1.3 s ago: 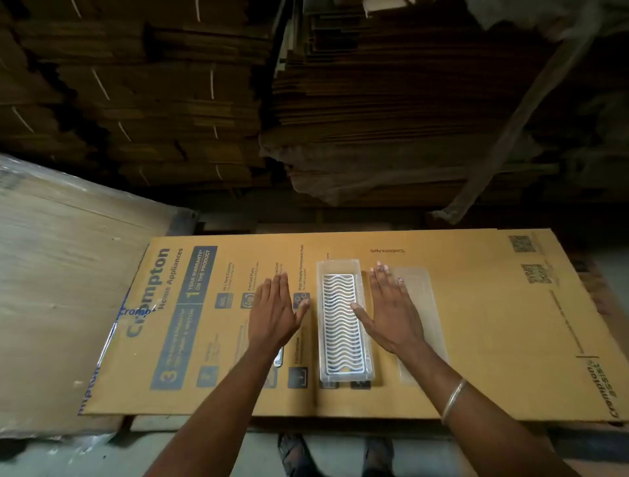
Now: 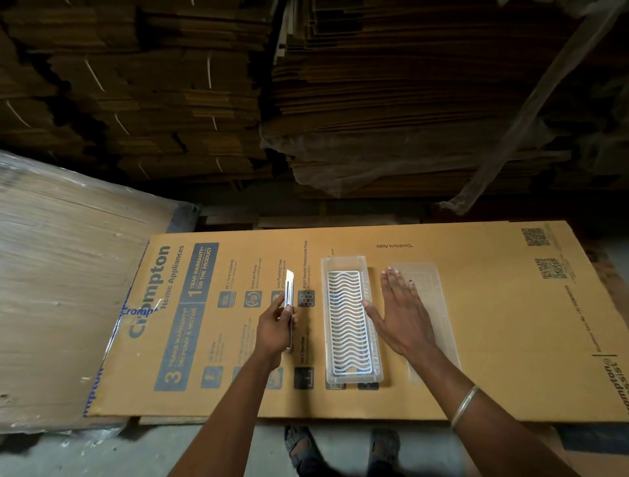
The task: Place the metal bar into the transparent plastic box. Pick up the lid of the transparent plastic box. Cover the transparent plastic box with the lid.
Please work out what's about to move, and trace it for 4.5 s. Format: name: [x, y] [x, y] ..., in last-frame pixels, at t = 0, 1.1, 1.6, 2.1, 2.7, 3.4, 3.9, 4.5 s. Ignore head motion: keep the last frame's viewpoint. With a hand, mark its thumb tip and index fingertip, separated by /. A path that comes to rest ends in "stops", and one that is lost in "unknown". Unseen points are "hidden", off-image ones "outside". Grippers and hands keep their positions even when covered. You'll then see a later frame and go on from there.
flat silver metal bar: [289, 307] [348, 307] [348, 308] [348, 321] stops
translucent plastic lid: [429, 319] [429, 319] [427, 319] [415, 311] [346, 322] [346, 315] stops
left hand: [288, 307]/[284, 295] [339, 311]/[345, 308] [343, 320]/[345, 305] [323, 314]/[318, 304] [331, 374]/[329, 345] [330, 384]/[324, 331] [329, 383]/[328, 325] [333, 375]/[330, 330]
right hand: [368, 301]/[386, 271] [412, 322]/[431, 304] [400, 329]/[433, 307] [383, 322]/[419, 287] [316, 334]/[352, 293] [351, 317]/[360, 263] [349, 319]/[360, 253] [350, 314]/[364, 262]

